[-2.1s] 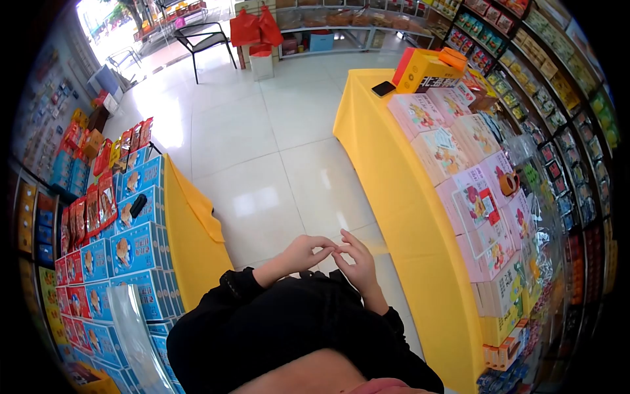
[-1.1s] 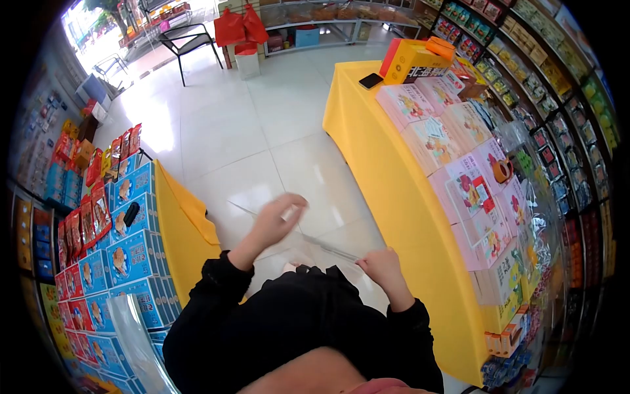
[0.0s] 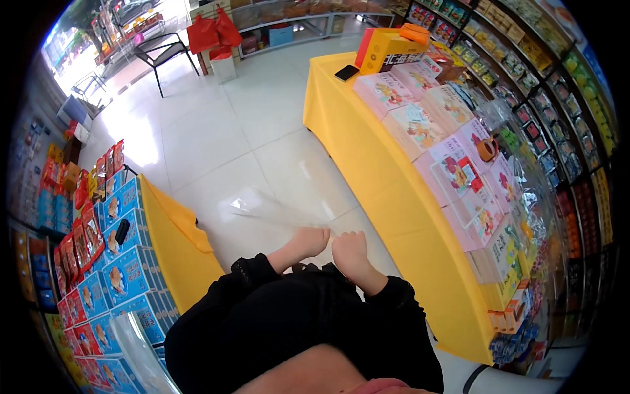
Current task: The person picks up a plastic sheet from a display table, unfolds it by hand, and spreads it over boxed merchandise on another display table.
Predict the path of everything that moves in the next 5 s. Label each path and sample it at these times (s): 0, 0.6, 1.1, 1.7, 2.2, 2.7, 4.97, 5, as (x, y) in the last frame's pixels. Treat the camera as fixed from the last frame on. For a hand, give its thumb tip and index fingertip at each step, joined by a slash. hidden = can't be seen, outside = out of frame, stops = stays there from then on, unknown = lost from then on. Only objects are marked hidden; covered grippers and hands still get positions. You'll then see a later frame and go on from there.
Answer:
clear plastic sheet: (281, 219) (322, 252) (313, 250) (362, 244) (374, 256) (320, 238) (313, 224) (309, 225)
left hand: (329, 238)/(322, 241) (323, 248)/(322, 248) (269, 230)/(272, 218) (340, 244)/(358, 234) (346, 243)/(344, 242) (350, 199)/(348, 200) (266, 246)/(265, 244) (265, 247)/(267, 247)
right hand: (339, 249)/(341, 251) (344, 258)/(345, 260) (372, 268)/(371, 270) (394, 264)/(391, 261) (406, 279)/(405, 266) (338, 269)/(338, 240) (346, 247)/(344, 246) (348, 251)/(345, 251)

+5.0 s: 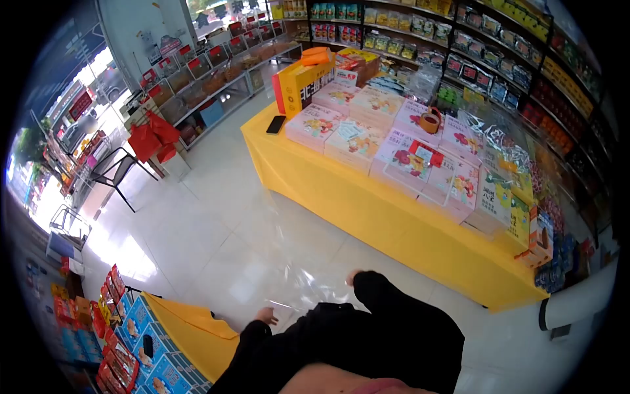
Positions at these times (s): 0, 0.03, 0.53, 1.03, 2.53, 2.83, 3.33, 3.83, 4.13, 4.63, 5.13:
clear plastic sheet: (305, 276) (303, 278) (250, 206) (270, 246) (304, 275) (175, 130) (264, 241) (262, 238) (171, 157) (239, 210) (321, 305)
left hand: (274, 312)/(274, 310) (275, 313)/(277, 312) (173, 180)/(177, 170) (238, 282)/(238, 278) (247, 291)/(243, 292) (52, 119)/(59, 107) (258, 295)/(256, 289) (173, 218)/(180, 215) unknown
right hand: (344, 281)/(342, 281) (347, 284)/(346, 285) (286, 139)/(287, 143) (333, 251)/(330, 243) (351, 248)/(353, 251) outside (334, 247)/(336, 240) (319, 158)/(319, 160) outside (346, 256)/(349, 253) (366, 284)/(369, 285)

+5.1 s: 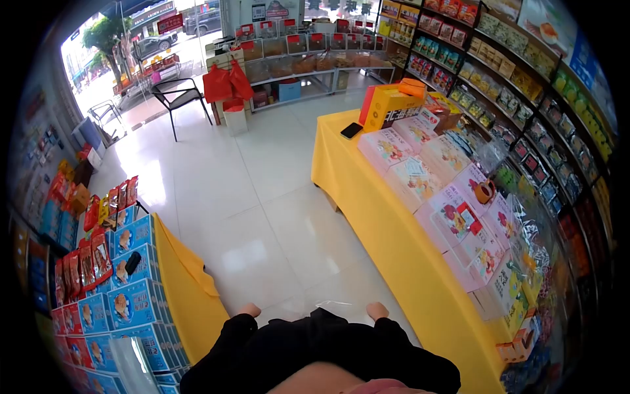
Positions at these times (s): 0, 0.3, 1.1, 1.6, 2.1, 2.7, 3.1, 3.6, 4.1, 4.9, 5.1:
clear plastic sheet: (320, 306) (316, 307) (300, 55) (296, 176) (313, 257) outside (299, 206) (314, 237) (301, 65) (314, 248) (310, 174)
left hand: (259, 313)/(255, 315) (257, 314)/(256, 315) (108, 127)/(101, 98) (246, 285)/(251, 275) (245, 185)/(248, 185) (93, 69)/(95, 35) (255, 277)/(257, 274) (232, 170)/(236, 171) (165, 176)/(151, 153) (237, 169)/(241, 164) (168, 169)/(169, 149)
right hand: (369, 306)/(369, 309) (368, 314)/(371, 315) (499, 123)/(509, 102) (364, 270)/(366, 266) (399, 196)/(396, 200) (513, 80)/(519, 61) (374, 270)/(377, 268) (396, 182)/(391, 179) (465, 168)/(482, 155) (396, 185)/(389, 177) (471, 172)/(478, 156)

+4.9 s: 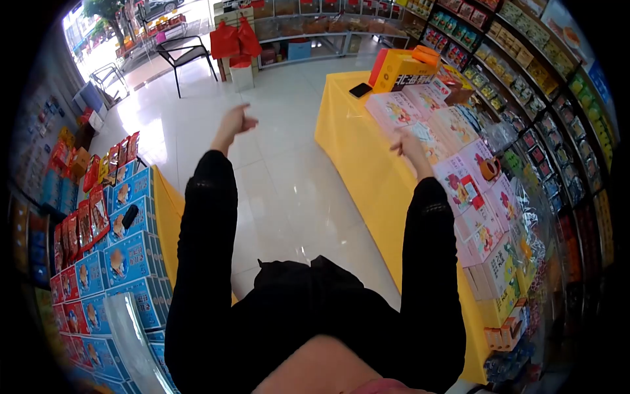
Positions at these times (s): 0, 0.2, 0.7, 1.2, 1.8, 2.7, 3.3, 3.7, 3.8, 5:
clear plastic sheet: (315, 197) (318, 105) (299, 245) (324, 253) (355, 277) (580, 256) (509, 269) hidden hidden (531, 242)
left hand: (241, 113)/(246, 109) (170, 100)/(172, 81) (246, 268)/(253, 260) (257, 228)/(257, 230) (295, 226)/(299, 230) unknown
right hand: (403, 141)/(396, 133) (483, 132)/(490, 117) (364, 279)/(363, 284) (384, 261)/(381, 259) (395, 331)/(388, 325) unknown

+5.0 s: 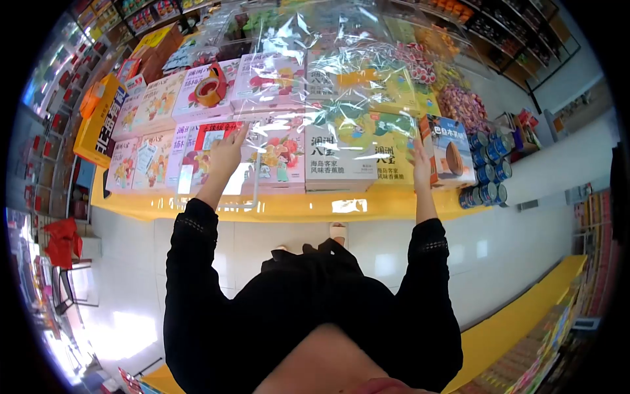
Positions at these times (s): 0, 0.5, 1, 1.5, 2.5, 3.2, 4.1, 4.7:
clear plastic sheet: (330, 89) (332, 115) (340, 124) (340, 128) (340, 128) (343, 131) (344, 137) (349, 134)
left hand: (233, 142)/(245, 123) (248, 176)/(249, 153) (264, 191)/(263, 171) (272, 192)/(263, 173) (266, 182)/(259, 178) (269, 200)/(269, 197) (271, 212)/(268, 212) (277, 106)/(280, 109)
right hand: (418, 149)/(417, 140) (416, 165)/(414, 155) (420, 172)/(418, 163) (422, 184)/(418, 177) (410, 175)/(412, 172) (418, 196)/(419, 191) (427, 182)/(432, 176) (415, 123)/(414, 119)

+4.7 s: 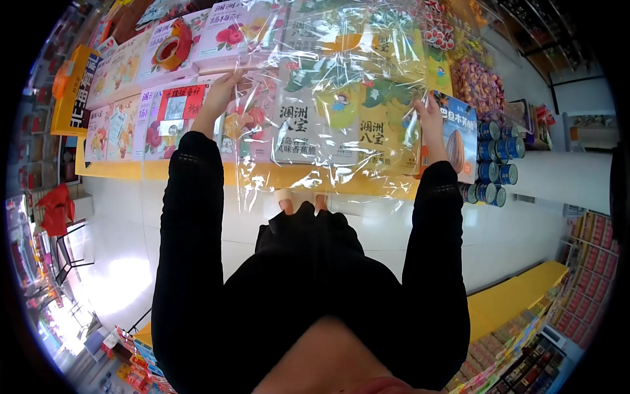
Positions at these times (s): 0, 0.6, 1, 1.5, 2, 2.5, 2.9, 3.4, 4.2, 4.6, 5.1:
clear plastic sheet: (330, 103) (324, 91) (324, 67) (322, 65) (327, 85) (321, 44) (324, 88) (329, 91) (324, 109) (334, 81) (362, 60)
left hand: (237, 71)/(244, 73) (223, 64)/(234, 64) (225, 61)/(231, 61) (234, 39)/(242, 39) (220, 53)/(229, 50) (209, 30)/(220, 24) (179, 41)/(195, 28) (180, 79)/(174, 37) (138, 95)/(160, 78) (155, 89)/(174, 64) (179, 34)/(195, 33)
right hand: (416, 103)/(417, 95) (422, 86)/(418, 83) (422, 81)/(415, 85) (408, 57)/(402, 56) (423, 68)/(419, 59) (435, 48)/(423, 49) (460, 59)/(449, 55) (476, 72)/(476, 53) (479, 95)/(477, 85) (503, 84)/(495, 81) (535, 62)/(532, 43)

